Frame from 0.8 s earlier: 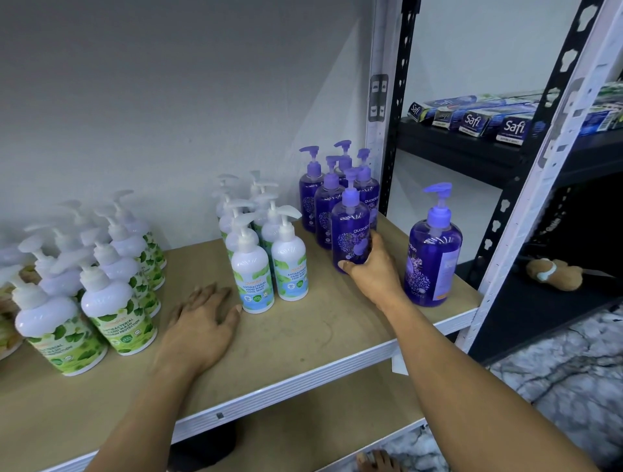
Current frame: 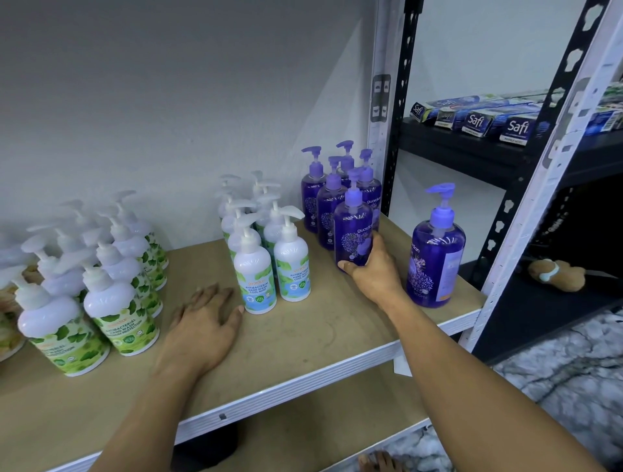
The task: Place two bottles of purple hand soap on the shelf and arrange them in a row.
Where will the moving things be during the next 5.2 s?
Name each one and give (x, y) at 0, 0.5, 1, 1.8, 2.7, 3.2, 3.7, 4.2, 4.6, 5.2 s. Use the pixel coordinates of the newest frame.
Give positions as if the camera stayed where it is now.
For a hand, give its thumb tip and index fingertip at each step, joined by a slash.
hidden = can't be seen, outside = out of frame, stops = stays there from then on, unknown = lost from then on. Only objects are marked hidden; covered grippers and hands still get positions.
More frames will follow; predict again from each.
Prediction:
purple hand soap pump bottle: (435, 258) (435, 258) (435, 258) (399, 222) (394, 223) (396, 222) (391, 221) stops
left hand: (237, 305)/(228, 285) (238, 309)/(231, 291) (241, 315)/(232, 299) (236, 307)/(227, 292) stops
right hand: (337, 264)/(361, 231) (345, 294)/(367, 250) (417, 296)/(471, 266) (380, 251)/(409, 223) (372, 262)/(406, 225) (383, 254)/(406, 226) (379, 252)/(398, 224) (376, 255)/(398, 223) (350, 261)/(378, 236) (342, 260)/(372, 236)

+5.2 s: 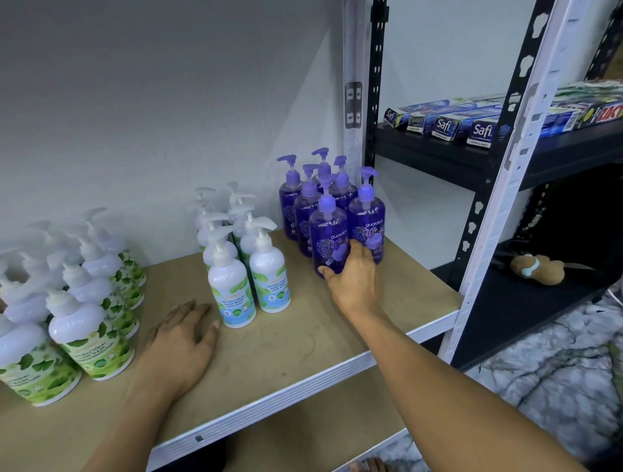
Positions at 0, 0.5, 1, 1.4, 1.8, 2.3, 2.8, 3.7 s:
left hand: (214, 322)/(206, 306) (214, 323)/(207, 307) (213, 323)/(207, 306) (212, 332)/(214, 304) (234, 317)/(218, 293) (238, 311)/(222, 293) (246, 312)/(221, 293) (220, 332)/(198, 307)
right hand: (321, 268)/(350, 242) (366, 250)/(387, 229) (358, 253)/(388, 223) (327, 271)/(340, 255) (262, 298)/(277, 258) (267, 300)/(279, 260) (269, 300)/(279, 259) (270, 298)/(287, 275)

